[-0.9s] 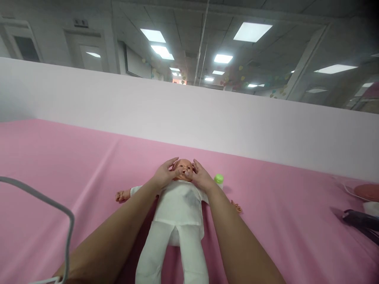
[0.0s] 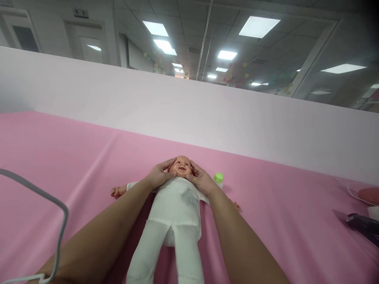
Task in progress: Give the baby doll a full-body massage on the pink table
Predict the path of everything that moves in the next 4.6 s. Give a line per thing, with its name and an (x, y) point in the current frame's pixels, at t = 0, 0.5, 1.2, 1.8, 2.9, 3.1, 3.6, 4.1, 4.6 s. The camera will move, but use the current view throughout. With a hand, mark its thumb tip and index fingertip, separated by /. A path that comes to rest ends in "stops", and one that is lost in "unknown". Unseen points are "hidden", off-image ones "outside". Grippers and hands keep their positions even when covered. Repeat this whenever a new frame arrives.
left hand: (178, 173)/(177, 159) (178, 174)/(176, 158) (178, 170)/(175, 158) (181, 176)/(174, 158) (180, 172)/(175, 159) (182, 175)/(175, 159) (179, 171)/(175, 159) (175, 165)/(175, 158) (180, 173)/(175, 159)

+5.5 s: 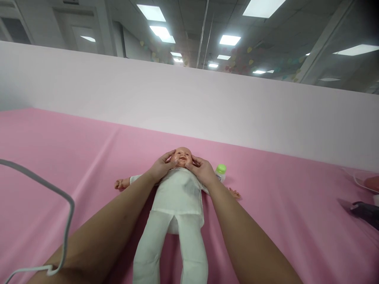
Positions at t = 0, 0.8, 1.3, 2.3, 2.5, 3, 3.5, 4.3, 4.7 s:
left hand: (179, 159)/(176, 151) (179, 161)/(176, 151) (180, 161)/(175, 151) (180, 163)/(175, 151) (178, 162)/(174, 151) (174, 156)/(175, 151) (173, 156)/(174, 152) (218, 153)/(216, 157) unknown
right hand: (186, 164)/(187, 155) (188, 163)/(188, 155) (186, 164)/(187, 156) (184, 165)/(187, 157) (186, 164)/(187, 157) (190, 161)/(187, 156) (189, 160)/(186, 157) (229, 161)/(222, 155) (226, 179)/(219, 161)

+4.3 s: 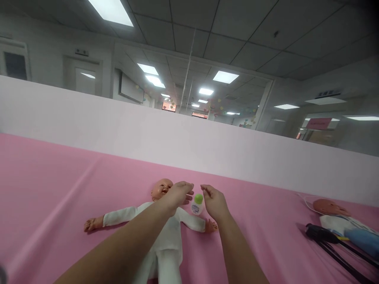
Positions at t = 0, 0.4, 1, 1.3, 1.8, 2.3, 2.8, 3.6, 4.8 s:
right hand: (204, 191)/(200, 186) (204, 210)/(199, 192) (201, 206)/(197, 192) (156, 236)/(156, 203) outside/(118, 269) outside/(111, 272) outside unknown

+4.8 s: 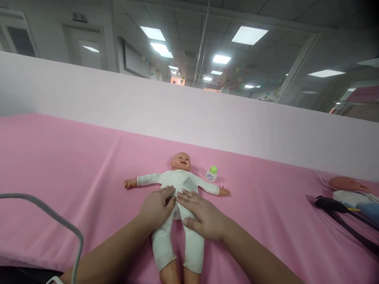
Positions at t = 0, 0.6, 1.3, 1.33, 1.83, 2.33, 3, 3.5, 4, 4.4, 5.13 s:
left hand: (173, 198)/(176, 189) (176, 200)/(179, 188) (187, 184)/(186, 174) (186, 183)/(185, 174) (177, 179)/(176, 171) (175, 181)/(176, 172) (171, 180)/(172, 172) (187, 218)/(192, 192) (179, 178)/(180, 173) (172, 176)/(176, 173) (174, 179)/(176, 176)
right hand: (180, 223)/(175, 197) (190, 185)/(191, 176) (190, 189)/(189, 177) (190, 189)/(189, 177) (188, 195)/(179, 190) (176, 198)/(176, 180) (190, 187)/(194, 180) (189, 188)/(192, 179) (188, 188)/(192, 179) (188, 199)/(189, 183) (179, 184)/(184, 173)

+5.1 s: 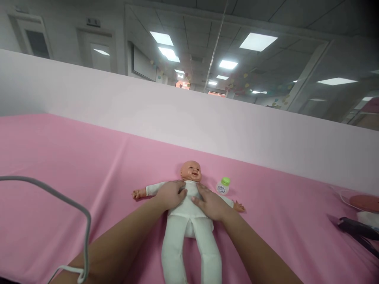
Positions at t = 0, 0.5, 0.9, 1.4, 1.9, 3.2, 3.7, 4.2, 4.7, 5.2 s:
left hand: (186, 190)/(187, 187) (188, 194)/(192, 190) (204, 225)/(213, 230) (193, 192)/(196, 184) (181, 187)/(183, 181) (183, 188)/(184, 182) (178, 189)/(175, 189) (144, 195)/(143, 192) (147, 188)/(144, 180) (152, 181)/(151, 180)
right hand: (192, 198)/(196, 184) (202, 202)/(206, 190) (203, 202)/(206, 189) (202, 202)/(206, 189) (205, 209)/(204, 193) (202, 199)/(206, 196) (211, 202)/(214, 196) (239, 216)/(238, 211) (241, 206)/(236, 201) (239, 201)/(235, 197)

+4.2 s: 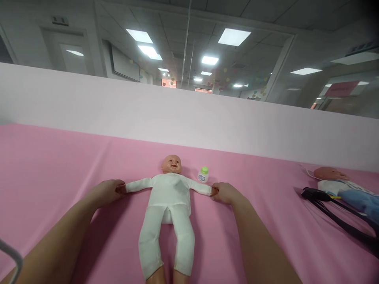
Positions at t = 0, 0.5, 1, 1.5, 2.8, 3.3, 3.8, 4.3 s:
left hand: (122, 194)/(123, 192) (125, 188)/(123, 181) (130, 180)/(130, 179) (126, 180)/(128, 178) (129, 181)/(130, 178) (126, 181)/(128, 177) (127, 183)/(128, 178) (130, 179)/(127, 181)
right hand: (215, 200)/(214, 197) (214, 191)/(212, 188) (214, 187)/(211, 184) (213, 182)/(212, 183) (214, 185)/(214, 183) (215, 181)/(212, 182) (215, 186)/(213, 183) (213, 181)/(209, 185)

